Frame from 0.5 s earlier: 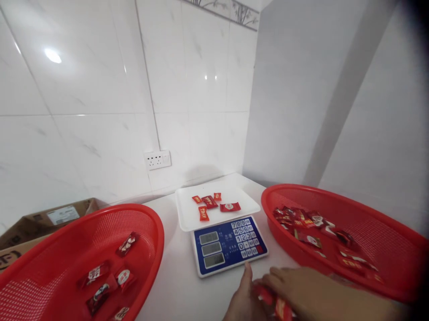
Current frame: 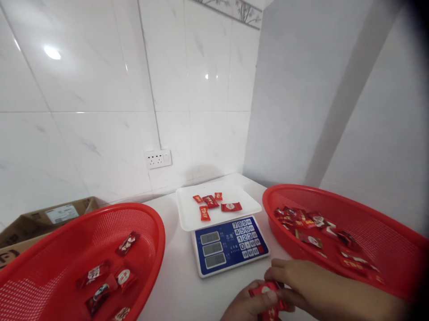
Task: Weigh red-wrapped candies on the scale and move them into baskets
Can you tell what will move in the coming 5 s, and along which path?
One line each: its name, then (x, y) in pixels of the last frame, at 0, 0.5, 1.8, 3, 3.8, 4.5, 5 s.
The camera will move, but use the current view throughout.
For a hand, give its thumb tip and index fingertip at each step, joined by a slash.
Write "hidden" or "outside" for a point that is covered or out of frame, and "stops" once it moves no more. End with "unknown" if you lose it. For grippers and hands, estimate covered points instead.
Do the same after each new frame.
red candy with round white label: (265, 291) (270, 284) (263, 280) (264, 266) (257, 254) (213, 210) (213, 210)
small red candy with yellow lettering: (271, 313) hidden hidden (262, 316) (251, 293) (261, 296) (265, 286)
left hand: (271, 289)/(278, 291) (266, 275)/(269, 280) (248, 259)/(255, 280) (273, 289)/(270, 278) (244, 254)/(255, 272) (258, 295)/(259, 275) (263, 276)/(251, 270)
right hand: (279, 288)/(278, 300) (275, 278)/(278, 291) (265, 272)/(274, 286) (268, 261)/(278, 272) (260, 247)/(272, 260) (234, 210)/(230, 203) (256, 263)/(259, 280)

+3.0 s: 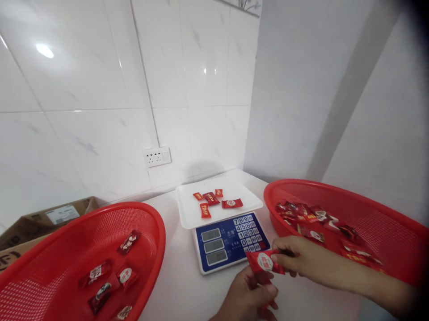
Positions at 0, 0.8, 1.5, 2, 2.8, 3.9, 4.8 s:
red candy with round white label: (265, 261) (259, 250) (213, 207) stops
small red candy with yellow lettering: (265, 312) (253, 289) (263, 293) (267, 282) (263, 286) (260, 284) (261, 304)
dark red wrapped candy: hidden hidden hidden (248, 271) hidden hidden (215, 197)
left hand: (275, 286)/(272, 274) (245, 251)/(257, 268) (260, 292)/(261, 271) (265, 273)/(253, 267) (219, 215)/(217, 203) (217, 178)/(211, 179) (264, 310)/(251, 315)
right hand: (270, 257)/(280, 269) (262, 244)/(274, 257) (235, 207)/(231, 199) (258, 260)/(261, 276) (261, 283)/(271, 293) (256, 283)/(269, 292) (260, 306)/(269, 315)

